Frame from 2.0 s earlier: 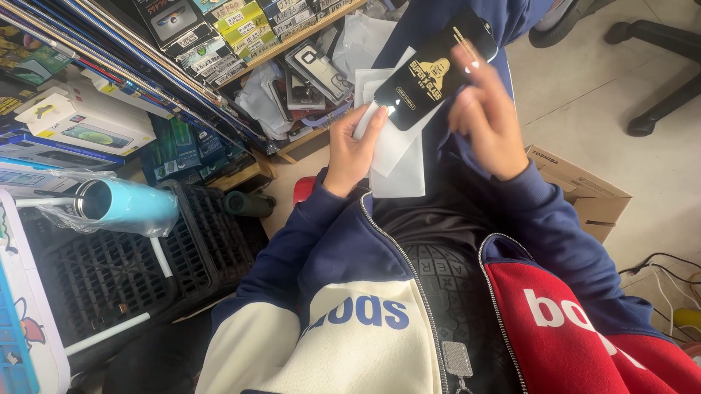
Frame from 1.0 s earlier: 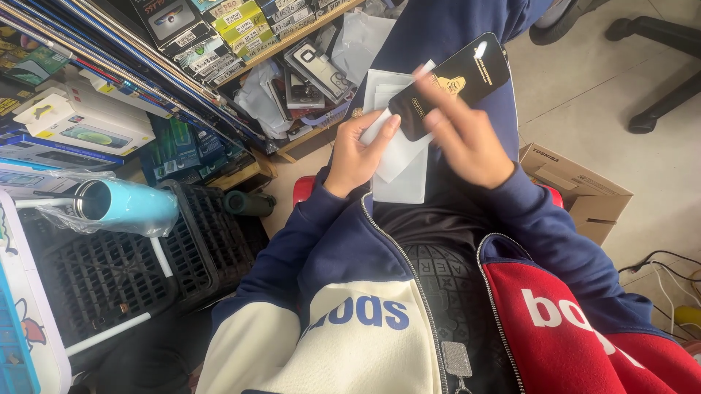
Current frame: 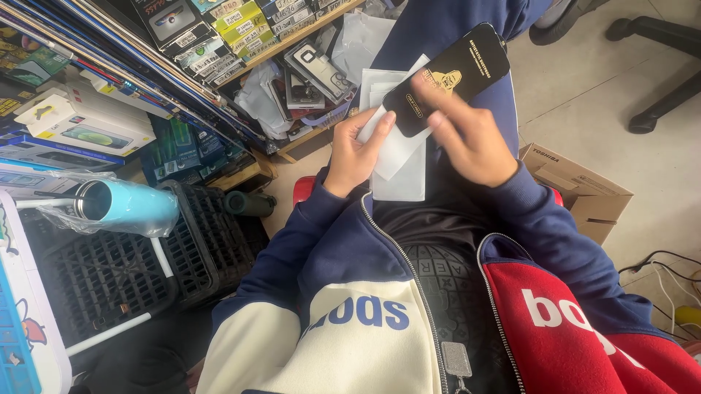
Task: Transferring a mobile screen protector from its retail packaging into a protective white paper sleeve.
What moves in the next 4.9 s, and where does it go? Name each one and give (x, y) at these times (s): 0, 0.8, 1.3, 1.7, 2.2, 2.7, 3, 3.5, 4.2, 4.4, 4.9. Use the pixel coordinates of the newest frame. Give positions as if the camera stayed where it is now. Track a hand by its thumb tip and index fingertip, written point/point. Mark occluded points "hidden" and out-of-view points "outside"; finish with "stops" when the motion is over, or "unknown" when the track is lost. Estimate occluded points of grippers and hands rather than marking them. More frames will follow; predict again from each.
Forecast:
black screen protector with gold print: (446, 80) (438, 72) (434, 67) (433, 68) (434, 65) (448, 81) (451, 84) (452, 85) (440, 75) (438, 72) (435, 69)
left hand: (391, 117)/(385, 140) (390, 111)/(396, 118) (384, 103)/(392, 119) (382, 111)/(390, 107) (382, 110)/(388, 124) (393, 117)/(393, 135) (395, 118)/(388, 140) (397, 120)/(405, 126) (387, 112)/(390, 129) (388, 112)/(394, 122) (384, 105)/(391, 121)
right hand: (436, 115)/(424, 77) (477, 87)/(489, 36) (427, 125)/(404, 105) (456, 99)/(454, 56) (427, 129)/(407, 111) (425, 126)/(412, 88) (441, 108)/(435, 68) (414, 135)/(397, 103) (428, 121)/(413, 88) (445, 110)/(429, 77) (422, 129)/(400, 103)

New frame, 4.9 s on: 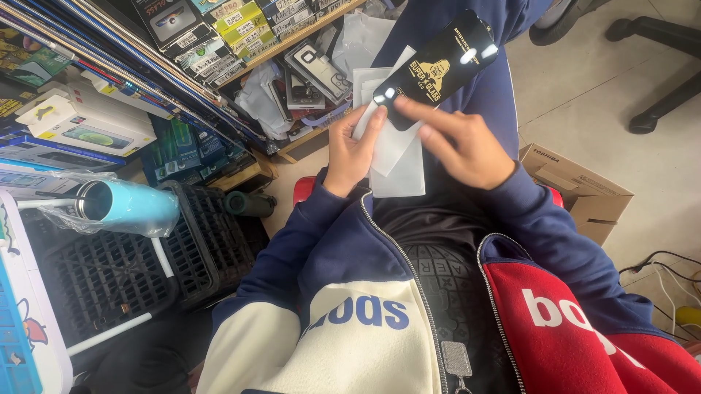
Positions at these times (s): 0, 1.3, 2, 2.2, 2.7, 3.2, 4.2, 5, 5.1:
black screen protector with gold print: (435, 70) (448, 88) (445, 84) (439, 75) (436, 71) (452, 87) (453, 86) (492, 54) (485, 58)
white paper sleeve: (391, 137) (397, 144) (396, 142) (393, 140) (392, 136) (397, 144) (402, 145) (416, 152) (415, 152)
stack of white paper sleeves: (400, 167) (400, 176) (400, 173) (400, 169) (399, 169) (401, 176) (398, 186) (388, 101) (388, 100)
left hand: (384, 106)/(391, 122) (395, 121)/(391, 141) (394, 117)/(398, 127) (384, 113)/(392, 123) (382, 113)/(392, 117) (395, 121)/(394, 140) (385, 117)/(397, 124) (402, 125)/(406, 129) (401, 124)/(406, 129)
right hand: (422, 130)/(399, 103) (454, 95)/(488, 36) (462, 96)/(471, 42) (418, 134)/(397, 108) (470, 90)/(468, 48) (422, 132)/(402, 104) (466, 89)/(455, 82) (508, 67)/(494, 58) (498, 72)/(487, 63)

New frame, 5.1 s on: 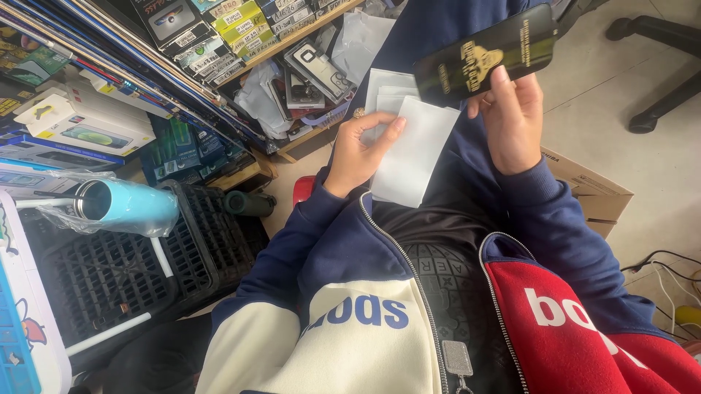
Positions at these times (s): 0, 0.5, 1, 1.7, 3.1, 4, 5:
black screen protector with gold print: (485, 56) (462, 75) (450, 81) (474, 60) hidden hidden hidden
white paper sleeve: (415, 151) (415, 152) (416, 152) (424, 124) (560, 217) hidden hidden
white paper sleeve: hidden hidden hidden hidden (410, 147) (416, 148) (434, 111)
stack of white paper sleeves: (388, 98) (389, 98) (390, 97) (394, 145) (403, 111) (406, 106) (392, 149)
left hand: (401, 123)/(406, 127) (402, 124)/(408, 126) (409, 128)/(411, 131) (406, 127)/(400, 141) (402, 118)/(418, 123) (408, 129)/(424, 123) (383, 120)/(404, 104)
right hand: (499, 70)/(487, 60) (477, 80)/(466, 84) (449, 97)/(459, 61) (467, 84)/(493, 35) (576, 216)/(585, 221) (606, 152)/(605, 158) (474, 80)/(478, 74)

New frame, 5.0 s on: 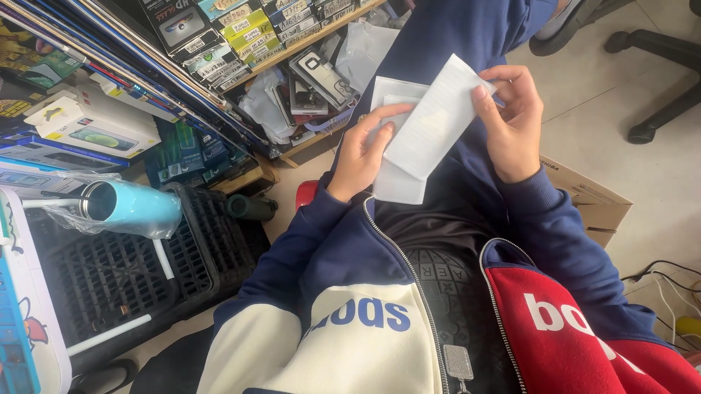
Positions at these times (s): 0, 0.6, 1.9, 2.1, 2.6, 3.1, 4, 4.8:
black screen protector with gold print: hidden hidden (501, 73) (543, 63) (458, 97) (451, 88) (451, 98) (444, 88)
white paper sleeve: (438, 117) (429, 136) (425, 130) (425, 126) (405, 152) (400, 148) stops
stack of white paper sleeves: (396, 153) (396, 125) (401, 170) (402, 175) (402, 186) (402, 181) stops
left hand: (388, 125)/(409, 110) (410, 142)/(411, 143) (409, 137)/(409, 140) (407, 134)/(407, 138) (408, 133)/(388, 154) (397, 124)/(402, 135) (403, 129)/(382, 151) (390, 123)/(396, 136)
right hand: (477, 88)/(481, 82) (474, 92)/(472, 107) (522, 71)/(510, 87) (572, 57)/(543, 48) (474, 94)/(478, 83) (430, 141)/(409, 117) (467, 96)/(478, 50) (456, 108)/(443, 71)

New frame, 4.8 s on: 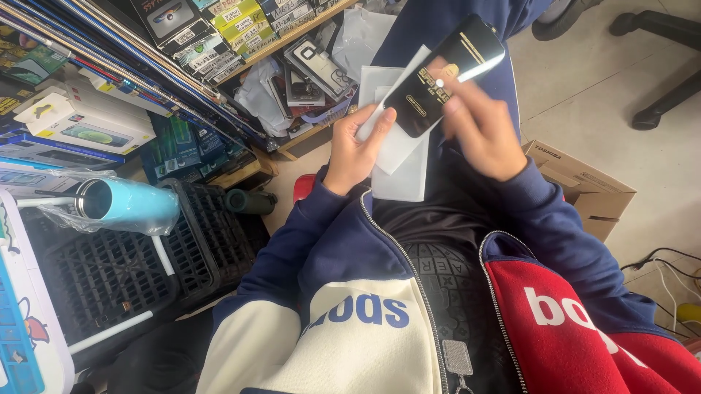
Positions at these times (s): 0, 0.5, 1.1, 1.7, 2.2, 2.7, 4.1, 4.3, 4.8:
black screen protector with gold print: (444, 76) (440, 73) (439, 68) (448, 81) (450, 88) stops
left hand: (388, 114)/(395, 127) (390, 110)/(396, 115) (385, 109)/(391, 122) (392, 114)/(393, 131) (398, 119)/(381, 144) (397, 119)/(386, 143) (393, 114)/(386, 138) (395, 116)/(386, 140) (394, 117)/(402, 131)
right hand: (456, 97)/(442, 58) (472, 87)/(471, 46) (429, 137)/(408, 129) (427, 132)/(412, 95) (459, 92)/(472, 41) (460, 92)/(462, 49) (426, 128)/(413, 90) (435, 119)/(421, 86) (424, 132)/(400, 108)

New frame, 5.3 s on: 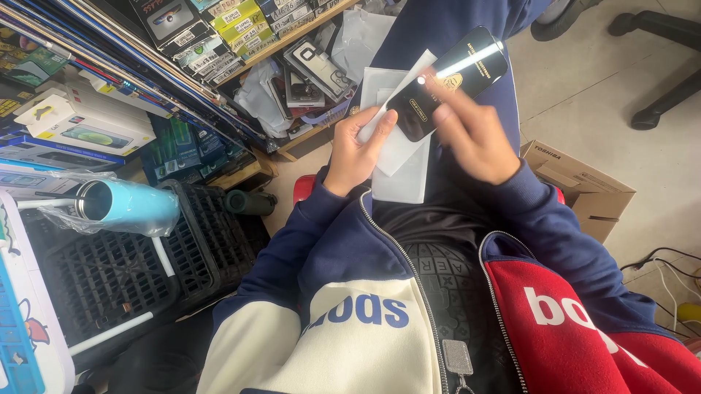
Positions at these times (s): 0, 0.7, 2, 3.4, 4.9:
left hand: (394, 116)/(379, 143) (388, 113)/(391, 131) (393, 115)/(380, 142) (384, 109)/(394, 125) (394, 116)/(394, 136)
right hand: (441, 112)/(427, 78) (437, 116)/(416, 90) (445, 104)/(436, 69) (419, 144)/(396, 130) (420, 127)/(407, 93)

